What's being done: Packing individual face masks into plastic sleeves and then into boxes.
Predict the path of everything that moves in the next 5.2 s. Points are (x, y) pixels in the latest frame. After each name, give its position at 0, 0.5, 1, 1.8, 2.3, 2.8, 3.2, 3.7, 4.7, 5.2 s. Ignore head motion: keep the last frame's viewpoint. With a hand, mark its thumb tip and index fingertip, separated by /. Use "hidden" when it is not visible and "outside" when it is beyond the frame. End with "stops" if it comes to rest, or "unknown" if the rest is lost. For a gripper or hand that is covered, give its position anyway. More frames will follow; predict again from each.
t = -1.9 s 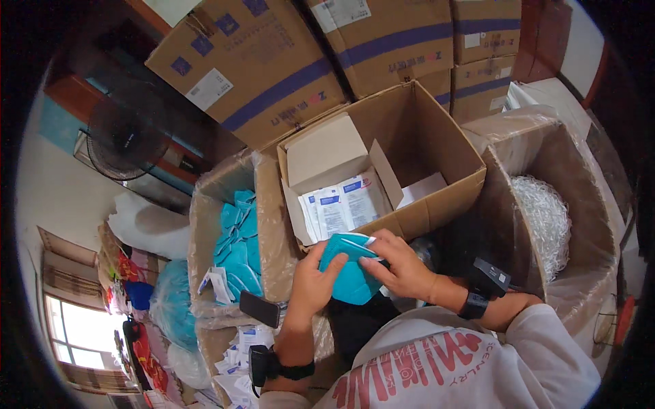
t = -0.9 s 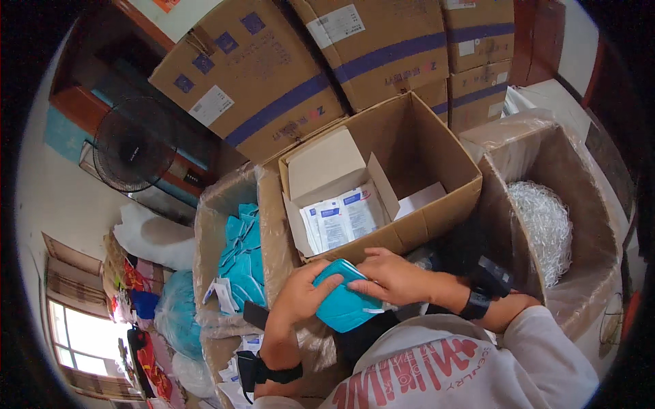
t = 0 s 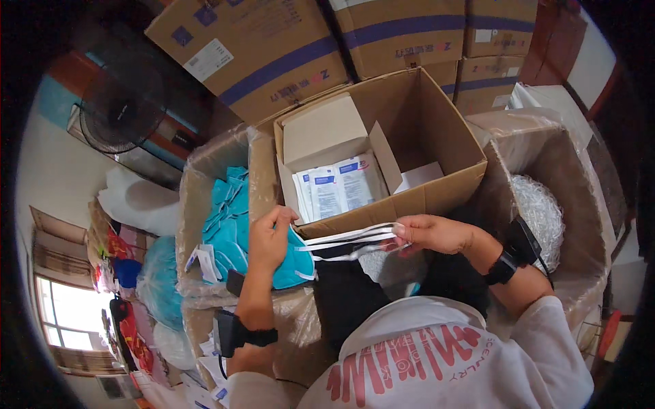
teal face masks: (292, 262) (273, 269) (348, 301) (347, 287) (347, 279) (299, 246) (297, 243) (284, 285) (386, 309) (356, 328)
bunch of white elastic straps: (351, 241) (336, 257) (344, 268) (364, 314) (356, 306) (343, 274) (341, 257) (331, 276) (393, 300) (419, 305)
left hand: (286, 208)/(291, 218) (276, 229)/(276, 229) (349, 273)/(356, 259) (396, 334)/(397, 332) (322, 228)/(331, 247) (264, 186)/(274, 199) (255, 195)/(267, 200) (292, 249)/(286, 243) (389, 319)/(386, 308) (403, 331)/(401, 322)
right hand: (398, 228)/(399, 245) (388, 259)/(396, 264) (364, 275)/(365, 272) (463, 329)/(462, 328) (452, 211)/(462, 232) (364, 246)/(347, 296) (348, 278)/(351, 293) (368, 270)/(372, 275) (401, 324)/(400, 320) (467, 334)/(464, 329)

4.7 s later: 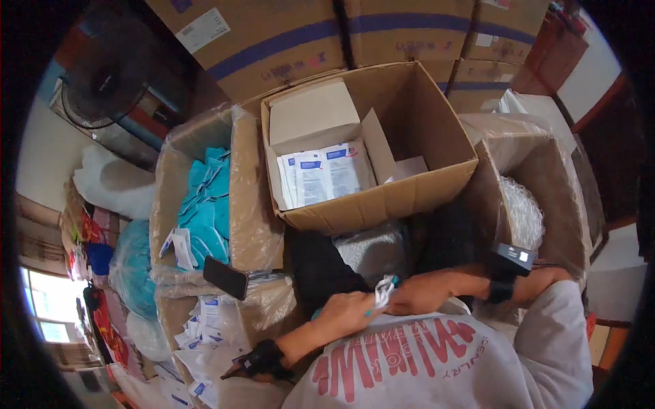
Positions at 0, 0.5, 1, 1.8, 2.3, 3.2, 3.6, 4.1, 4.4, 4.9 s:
teal face masks: (377, 301) (344, 320) (335, 299) (316, 259) (291, 184) (300, 198) (181, 224) (199, 216) hidden hidden
bunch of white elastic straps: (384, 291) (408, 297) (353, 290) (337, 283) (346, 172) (262, 344) hidden hidden hidden hidden
left hand: (379, 311)/(375, 300) (393, 324)/(389, 314) (346, 264)/(341, 256) (294, 173)/(308, 196) (221, 136)/(254, 150) (257, 170)/(271, 181) (138, 220)/(151, 220) (170, 201)/(164, 215) (230, 184)/(216, 176) (182, 256)/(174, 257)
right hand: (394, 316)/(391, 313) (461, 326)/(456, 322) (390, 240)/(386, 245) (302, 248)/(314, 249) (361, 161)/(345, 182) (285, 294)/(294, 292) (552, 162)/(542, 164) (548, 185)/(550, 186) (501, 174)/(504, 178) (513, 180)/(511, 187)

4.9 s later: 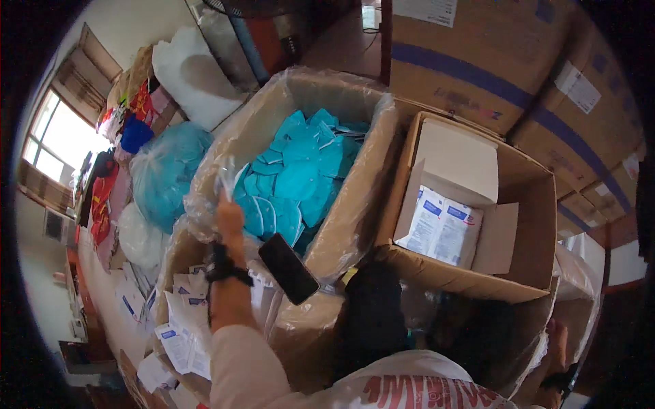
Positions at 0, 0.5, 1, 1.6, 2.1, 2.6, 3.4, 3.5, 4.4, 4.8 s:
printed plastic mask sleeves: (456, 232) (456, 232) (458, 226) (446, 229) (474, 220) (474, 327) (408, 371) (395, 367) (438, 360) (444, 360)
left hand: (235, 202)/(225, 197) (213, 312)/(194, 287) (417, 285)/(426, 269) (420, 270)/(420, 249) (430, 226)/(424, 212) (466, 311)/(473, 287) (427, 327)/(419, 330) (415, 315)/(409, 314) (439, 298)/(436, 295) (421, 295)/(422, 295)
right hand: (554, 320)/(549, 324) (508, 235)/(503, 237) (437, 232)/(449, 227) (457, 229)/(466, 227) (491, 234)/(491, 227) (491, 321)/(498, 292) (433, 360)/(436, 353) (425, 366)/(427, 361) (456, 329)/(453, 323) (450, 335)/(450, 326)

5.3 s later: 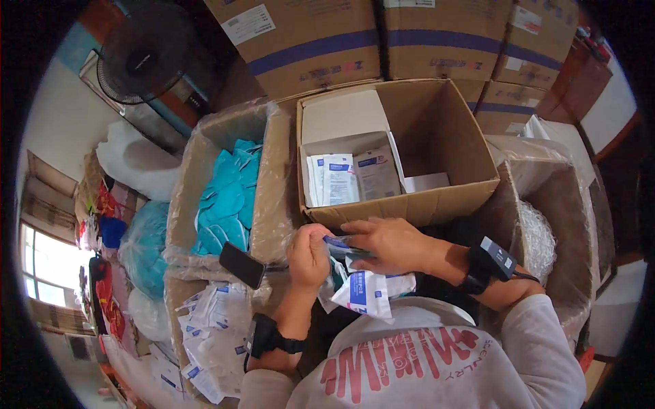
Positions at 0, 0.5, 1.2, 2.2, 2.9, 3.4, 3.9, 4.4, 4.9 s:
printed plastic mask sleeves: (360, 284) (366, 263) (323, 224) (210, 314) hidden hidden hidden hidden hidden
teal face masks: (343, 254) (356, 207) (359, 266) (441, 165) (445, 194) (377, 223) (378, 245) (371, 259) (322, 245)
left hand: (317, 231)/(325, 233) (318, 203)/(322, 203) (305, 219)/(308, 215) (221, 309)/(229, 315) (350, 211)/(358, 203) (365, 224)/(364, 211) (369, 236)/(365, 227) (371, 202)/(370, 207) (307, 179)/(315, 198)
right hand: (361, 259)/(353, 246) (381, 207)/(371, 204) (354, 230)/(362, 231) (469, 158)/(460, 162) (481, 187)/(460, 183) (417, 217)/(411, 220) (391, 240)/(391, 228) (371, 250)/(378, 243) (424, 226)/(421, 245)

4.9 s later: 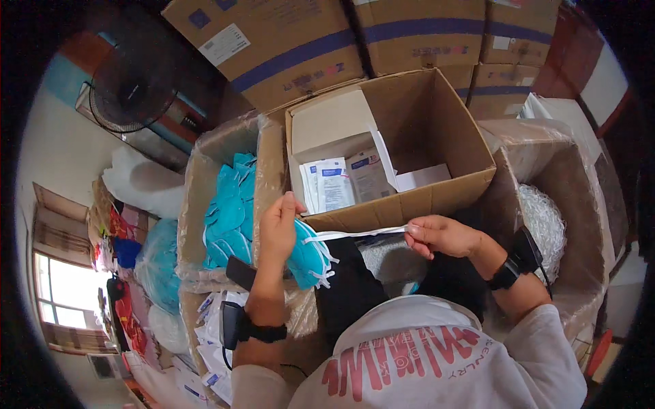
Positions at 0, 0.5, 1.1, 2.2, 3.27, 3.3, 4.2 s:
teal face masks: (308, 255) (293, 245) (324, 327) (348, 290) (260, 239) (259, 240) (341, 292)
bunch of white elastic straps: (358, 234) (336, 275) (358, 283) (341, 254) (313, 254) (314, 256) (334, 253)
left hand: (288, 194)/(299, 210) (261, 187)/(279, 201) (370, 304)/(357, 296) (335, 238)/(345, 247) (227, 186)/(240, 190) (228, 188)/(241, 192) (349, 263)/(347, 259)
right hand: (410, 227)/(409, 247) (356, 266)/(342, 282) (362, 278)/(367, 282) (462, 228)/(454, 242) (369, 264)/(364, 279) (369, 263)/(362, 278) (356, 278)/(360, 274)

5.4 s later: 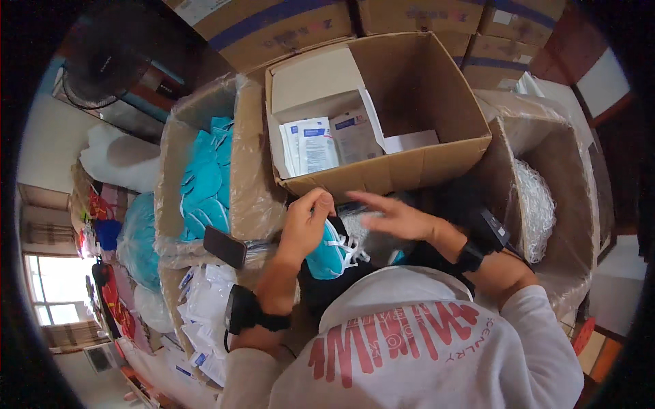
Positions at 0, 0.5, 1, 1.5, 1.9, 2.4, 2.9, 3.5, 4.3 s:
teal face masks: (326, 253) (330, 246) (288, 184) (304, 186) (338, 196) (261, 182) (283, 182) (272, 187) hidden
bunch of white elastic straps: (350, 251) (348, 198) (381, 187) (334, 202) (262, 229) (381, 135) (333, 220) (367, 144) hidden
left hand: (330, 195)/(328, 207) (297, 173)/(316, 197) (224, 141)/(253, 148) (231, 141)/(261, 157) (285, 129)/(303, 150) (212, 160)/(233, 153) (219, 160)/(247, 164) (219, 164)/(237, 166) (325, 133)/(319, 132)
right hand: (363, 222)/(352, 195) (312, 235)/(319, 234) (310, 263)/(317, 250) (324, 217)/(329, 214) (266, 245)/(284, 244) (354, 151)/(351, 164) (321, 203)/(321, 208) (368, 168)/(366, 160) (466, 164)/(467, 159)

